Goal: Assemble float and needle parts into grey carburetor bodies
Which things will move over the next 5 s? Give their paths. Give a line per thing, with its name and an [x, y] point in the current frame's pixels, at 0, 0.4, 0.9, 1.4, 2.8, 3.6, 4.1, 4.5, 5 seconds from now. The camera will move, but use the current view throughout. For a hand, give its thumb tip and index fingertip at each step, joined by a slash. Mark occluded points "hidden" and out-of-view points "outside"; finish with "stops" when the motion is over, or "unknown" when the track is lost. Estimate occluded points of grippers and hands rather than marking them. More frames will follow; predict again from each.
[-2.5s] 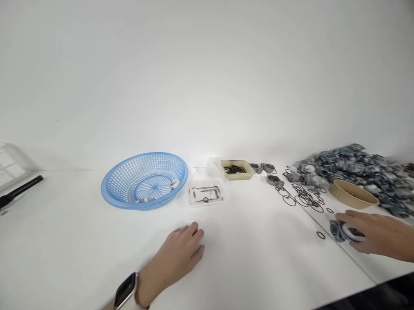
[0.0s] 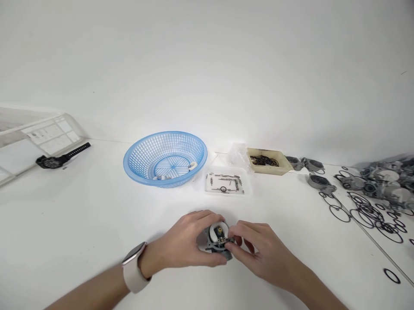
white plastic float: [219, 232] [219, 234] [217, 233] [217, 232] [215, 230] [214, 228] stops
thin metal float pin: hidden hidden hidden hidden [224, 240] [222, 235] [233, 223] [234, 221] [235, 214]
left hand: [220, 263]/[226, 223] [221, 265]/[229, 226] [220, 264]/[226, 224] [228, 269]/[223, 226] [221, 258]/[221, 225] [219, 255]/[220, 223] [226, 265]/[216, 224] [218, 250]/[211, 224] [218, 240]/[218, 222]
right hand: [232, 242]/[230, 245] [236, 243]/[231, 253] [236, 241]/[229, 247] [228, 240]/[231, 250] [224, 235]/[228, 242] [225, 230]/[230, 238] [234, 218]/[239, 226] [235, 213]/[240, 227] [238, 209]/[239, 220]

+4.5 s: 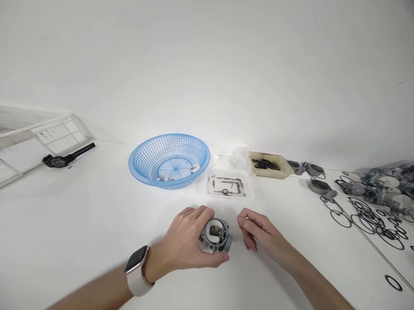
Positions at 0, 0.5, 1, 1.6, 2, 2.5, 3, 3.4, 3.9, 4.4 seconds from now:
grey carburetor body: [215, 238] [219, 235] [216, 234] [215, 235] [217, 230] stops
white plastic float: [214, 231] [212, 230] [170, 170] [182, 157] stops
left hand: [220, 251]/[214, 225] [221, 241]/[220, 223] [180, 174]/[173, 159] [217, 259]/[220, 219] [219, 249]/[224, 218] [220, 244]/[219, 226] [217, 248]/[214, 229] [218, 247]/[215, 229] [217, 252]/[218, 223] [214, 230]/[220, 225]
right hand: [238, 215]/[242, 229] [240, 210]/[241, 221] [239, 211]/[240, 221] [235, 182]/[234, 181] [224, 256]/[217, 219] [223, 247]/[225, 235] [223, 246]/[225, 236] [223, 246]/[226, 237] [224, 246]/[226, 238] [223, 246]/[228, 240]

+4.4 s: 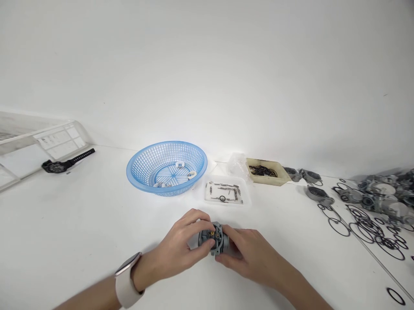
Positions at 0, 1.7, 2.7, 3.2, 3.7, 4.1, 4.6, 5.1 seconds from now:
white plastic float: [180, 164] hidden [220, 247] [214, 238] stops
left hand: [210, 238]/[217, 233] [186, 165]/[186, 160] [205, 247]/[216, 248] [213, 246]/[220, 226] [212, 245]/[221, 230] [210, 247]/[217, 232] [210, 244]/[215, 232] [214, 247]/[216, 230]
right hand: [220, 256]/[225, 249] [218, 257]/[219, 240] [216, 259]/[212, 239] [222, 248]/[211, 226] [233, 223]/[224, 220] [231, 188]/[231, 192] [225, 192]/[225, 186] [222, 193]/[221, 186]

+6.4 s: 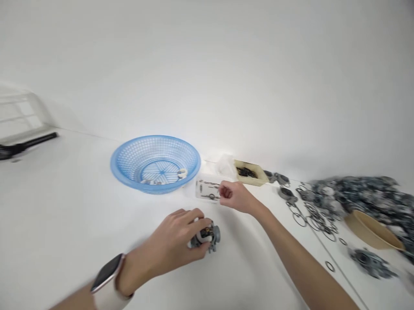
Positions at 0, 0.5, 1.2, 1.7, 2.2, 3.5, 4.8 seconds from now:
grey carburetor body: [208, 237] [211, 233] [215, 233] [214, 236] [214, 232] stops
right hand: [222, 199]/[220, 196] [220, 218]/[219, 215] [218, 219]/[219, 217] [216, 219]/[216, 219] [215, 217]/[213, 218] [215, 222]/[211, 222] [223, 212]/[217, 216]

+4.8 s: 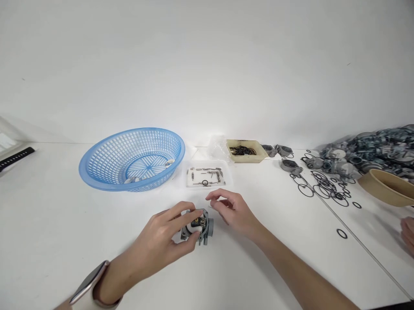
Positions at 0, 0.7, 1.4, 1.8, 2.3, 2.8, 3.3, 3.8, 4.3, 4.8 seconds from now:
thin metal float pin: hidden [218, 219] hidden hidden hidden hidden hidden hidden [209, 209] [206, 210]
right hand: [211, 200]/[206, 206] [229, 218]/[221, 224] [232, 220]/[223, 228] [233, 220]/[225, 229] [232, 223]/[228, 229] [233, 223]/[229, 234] [222, 214]/[218, 221] [226, 190]/[224, 192] [214, 200]/[213, 202] [206, 209]/[207, 208]

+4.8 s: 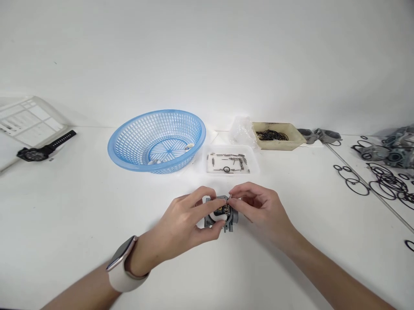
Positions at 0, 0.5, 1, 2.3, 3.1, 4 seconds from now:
right hand: [229, 198]/[229, 197] [228, 197]/[229, 196] [230, 196]/[230, 198] [228, 194]/[226, 201] [235, 200]/[228, 201] [228, 218]/[225, 204]

